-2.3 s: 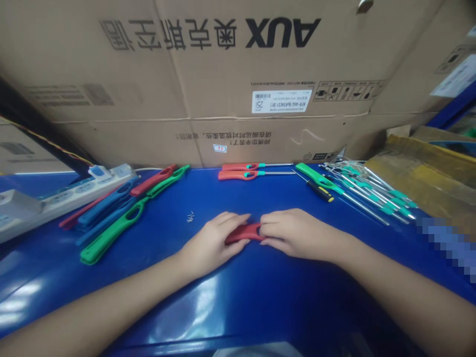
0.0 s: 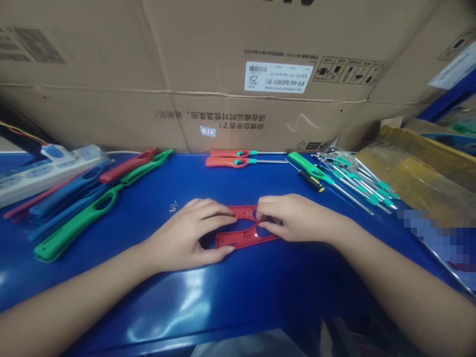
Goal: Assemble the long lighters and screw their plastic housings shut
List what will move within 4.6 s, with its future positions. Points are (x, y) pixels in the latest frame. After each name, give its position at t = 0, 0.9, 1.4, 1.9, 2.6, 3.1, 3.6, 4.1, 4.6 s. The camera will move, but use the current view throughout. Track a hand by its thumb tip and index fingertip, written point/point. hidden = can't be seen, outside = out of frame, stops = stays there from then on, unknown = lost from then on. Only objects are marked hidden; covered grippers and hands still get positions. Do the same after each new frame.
red lighter housing half: (245, 239) (249, 236) (241, 236) (231, 236) stops
red lighter housing cover half: (244, 212) (231, 213) stops
metal lighter tube with wires and teal collar: hidden (358, 166) (309, 172) (287, 211) (274, 228) (273, 229) (273, 229) (275, 231) (266, 237)
right hand: (262, 228)/(263, 228) (343, 169)/(349, 170) (301, 167)/(305, 173) (273, 209)/(274, 219) (268, 235)/(269, 235) (267, 235)/(275, 235) (269, 232)/(277, 234) (266, 241)/(264, 237) (250, 247)/(254, 246)

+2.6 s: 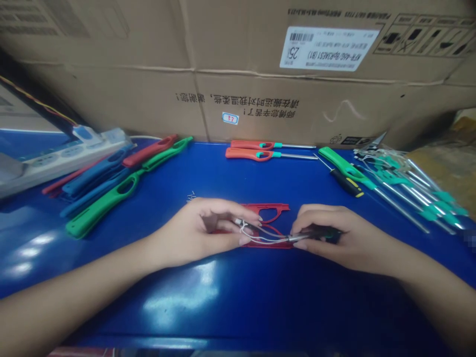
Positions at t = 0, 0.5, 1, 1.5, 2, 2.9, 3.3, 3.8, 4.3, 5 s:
metal lighter tube with wires and teal collar: (305, 236) (303, 236) (303, 236) (305, 240) (296, 246) (304, 249) (305, 248) (305, 246) (309, 251) (308, 249)
left hand: (249, 241)/(259, 221) (248, 238)/(258, 219) (249, 222)/(261, 216) (253, 222)/(255, 212) (268, 248)/(274, 236) (268, 257)/(277, 257) (265, 256)/(275, 251) (257, 267)/(275, 258) (259, 276)/(270, 281) (276, 250)/(269, 269)
right hand: (295, 242)/(296, 242) (293, 241)/(302, 243) (294, 237)/(305, 241) (292, 249)/(289, 242) (275, 254)/(278, 253) (278, 263)/(281, 263) (280, 262)/(281, 262) (283, 270)/(275, 278) (281, 265)/(280, 279) (288, 263)/(281, 267)

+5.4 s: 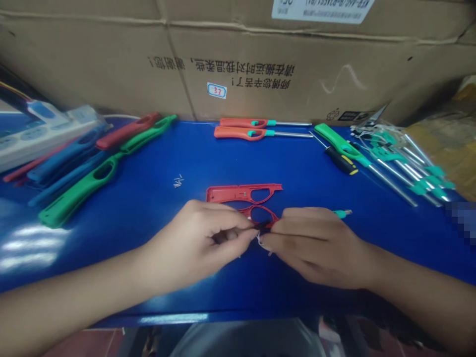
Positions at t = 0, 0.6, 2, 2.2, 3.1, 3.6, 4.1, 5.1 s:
red lighter housing half: (254, 214) (254, 214) (254, 214) (243, 220) (244, 227) (245, 227) (253, 227) (253, 225)
metal lighter tube with wires and teal collar: (299, 226) (298, 225) (297, 218) (300, 214) stops
left hand: (255, 235)/(253, 244) (258, 233)/(257, 243) (249, 226)/(251, 225) (246, 234)/(256, 209) (250, 236)/(260, 213) (251, 237)/(260, 214) (251, 236)/(254, 223) (245, 236)/(258, 219)
right hand: (272, 245)/(261, 244) (270, 242)/(262, 244) (263, 225)/(258, 221) (268, 217)/(262, 217) (269, 220)/(264, 225) (269, 221)/(264, 228) (269, 228)/(261, 221) (278, 223)/(274, 227)

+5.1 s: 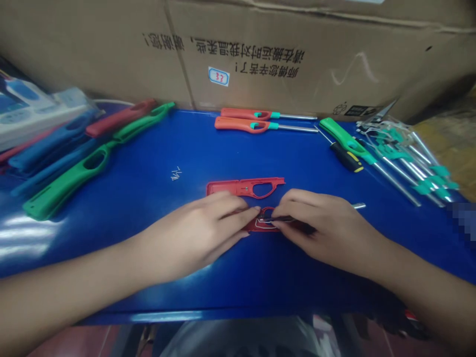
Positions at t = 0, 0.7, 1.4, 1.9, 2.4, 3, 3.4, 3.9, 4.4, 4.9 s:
metal lighter tube with wires and teal collar: (306, 214) (309, 215) (306, 213) (305, 210) (301, 196) (300, 197) (302, 197) (302, 201) (304, 202) (307, 201)
left hand: (246, 233)/(260, 216) (240, 235)/(262, 218) (247, 232)/(255, 220) (252, 233)/(261, 220) (253, 233)/(266, 218) (255, 237)/(255, 228) (256, 236)/(261, 223) (254, 238)/(257, 233) (253, 238)/(265, 212) (257, 236)/(269, 216)
right hand: (280, 220)/(276, 225) (278, 222)/(269, 221) (270, 223)/(274, 227) (265, 225)/(273, 227) (272, 222)/(264, 230) (270, 223)/(263, 229) (268, 222)/(263, 228) (271, 231)/(264, 236) (274, 220)/(273, 226) (270, 220)/(271, 226)

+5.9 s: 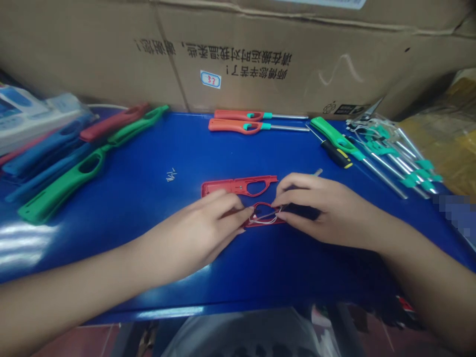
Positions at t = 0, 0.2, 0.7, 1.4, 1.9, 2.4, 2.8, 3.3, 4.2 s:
metal lighter tube with wires and teal collar: (297, 192) (296, 197) (298, 205) (300, 211) stops
left hand: (240, 229)/(256, 214) (234, 230)/(252, 213) (232, 228)/(250, 211) (235, 223)/(247, 210) (242, 222)/(251, 213) (241, 223)/(254, 219) (241, 222)/(255, 220) (240, 223)/(254, 221) (235, 226)/(251, 224)
right hand: (281, 213)/(274, 211) (290, 212)/(280, 207) (290, 207)/(289, 211) (291, 214)/(286, 220) (272, 216)/(260, 218) (272, 216)/(272, 215) (273, 223)/(274, 220) (270, 212)/(275, 217) (268, 215)/(270, 219)

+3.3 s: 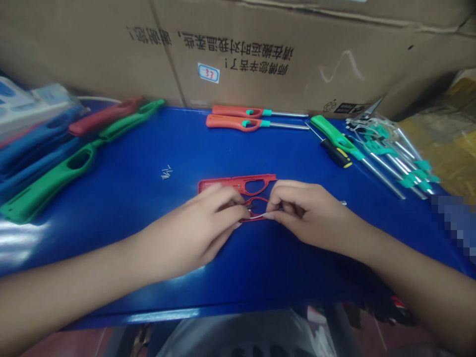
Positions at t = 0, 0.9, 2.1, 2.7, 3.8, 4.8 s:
metal lighter tube with wires and teal collar: (300, 209) (300, 210) (299, 209) (301, 210) (302, 209) (306, 201)
left hand: (238, 223)/(252, 221) (233, 226)/(249, 224) (234, 227)/(254, 220) (236, 227)/(256, 221) (236, 228)/(252, 219) (222, 222)/(251, 211)
right hand: (269, 211)/(274, 217) (267, 215)/(269, 219) (268, 213)/(273, 220) (272, 213)/(275, 219) (275, 212)/(262, 209) (302, 168)/(290, 155)

